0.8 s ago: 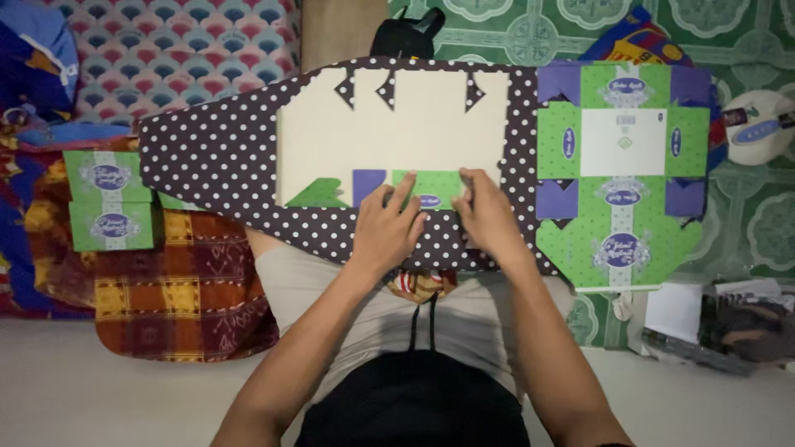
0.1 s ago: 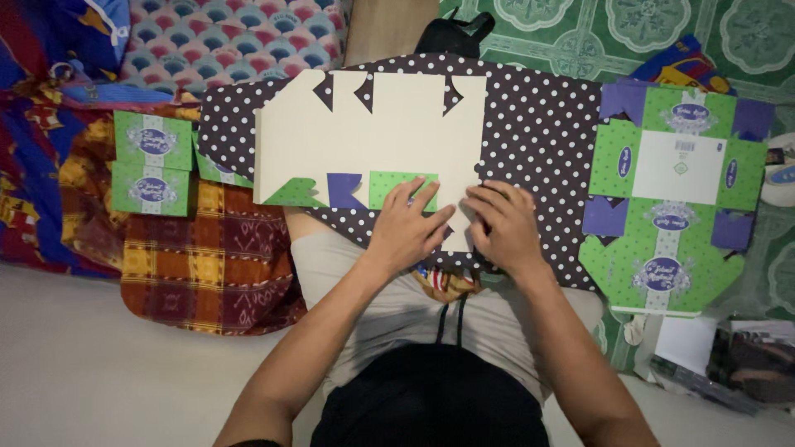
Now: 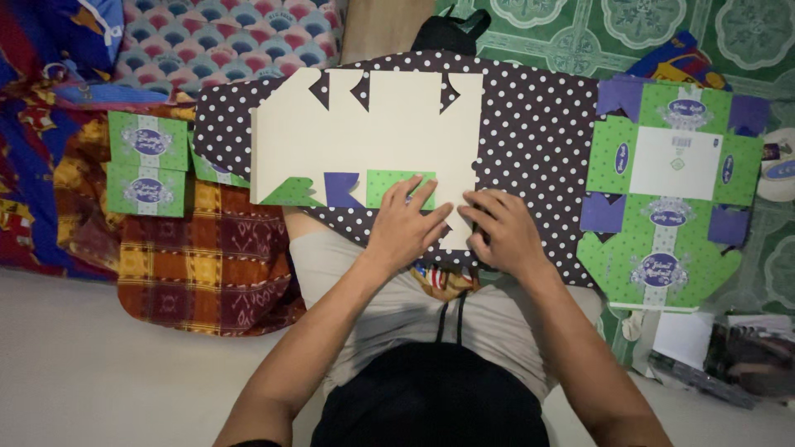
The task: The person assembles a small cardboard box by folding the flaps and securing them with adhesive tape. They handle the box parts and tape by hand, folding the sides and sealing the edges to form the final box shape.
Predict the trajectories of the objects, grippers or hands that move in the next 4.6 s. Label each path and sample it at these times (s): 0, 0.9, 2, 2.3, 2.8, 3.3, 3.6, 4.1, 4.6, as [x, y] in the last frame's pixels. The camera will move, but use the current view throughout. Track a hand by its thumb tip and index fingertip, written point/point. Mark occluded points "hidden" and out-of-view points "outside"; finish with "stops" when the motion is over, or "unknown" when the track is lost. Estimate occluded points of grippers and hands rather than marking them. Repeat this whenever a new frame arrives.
flat die-cut cardboard box blank, cream inside with green and purple flaps: [366, 140] [366, 141] [367, 140] [367, 142] [366, 140] [365, 139] [368, 138] [400, 134] [439, 127]
left hand: [443, 226]/[449, 206] [443, 207]/[437, 193] [445, 207]/[438, 191] [445, 210]/[436, 190] [435, 206]/[437, 188] [443, 207]/[438, 175] [438, 214]/[449, 188] [462, 218]/[453, 196] [468, 225]/[475, 205]
right hand: [476, 232]/[463, 208] [460, 205]/[478, 181] [468, 208]/[485, 191] [469, 211]/[484, 192] [450, 211]/[483, 186] [474, 207]/[490, 192] [479, 186]/[485, 171] [497, 194]/[532, 157] [493, 221]/[510, 214]

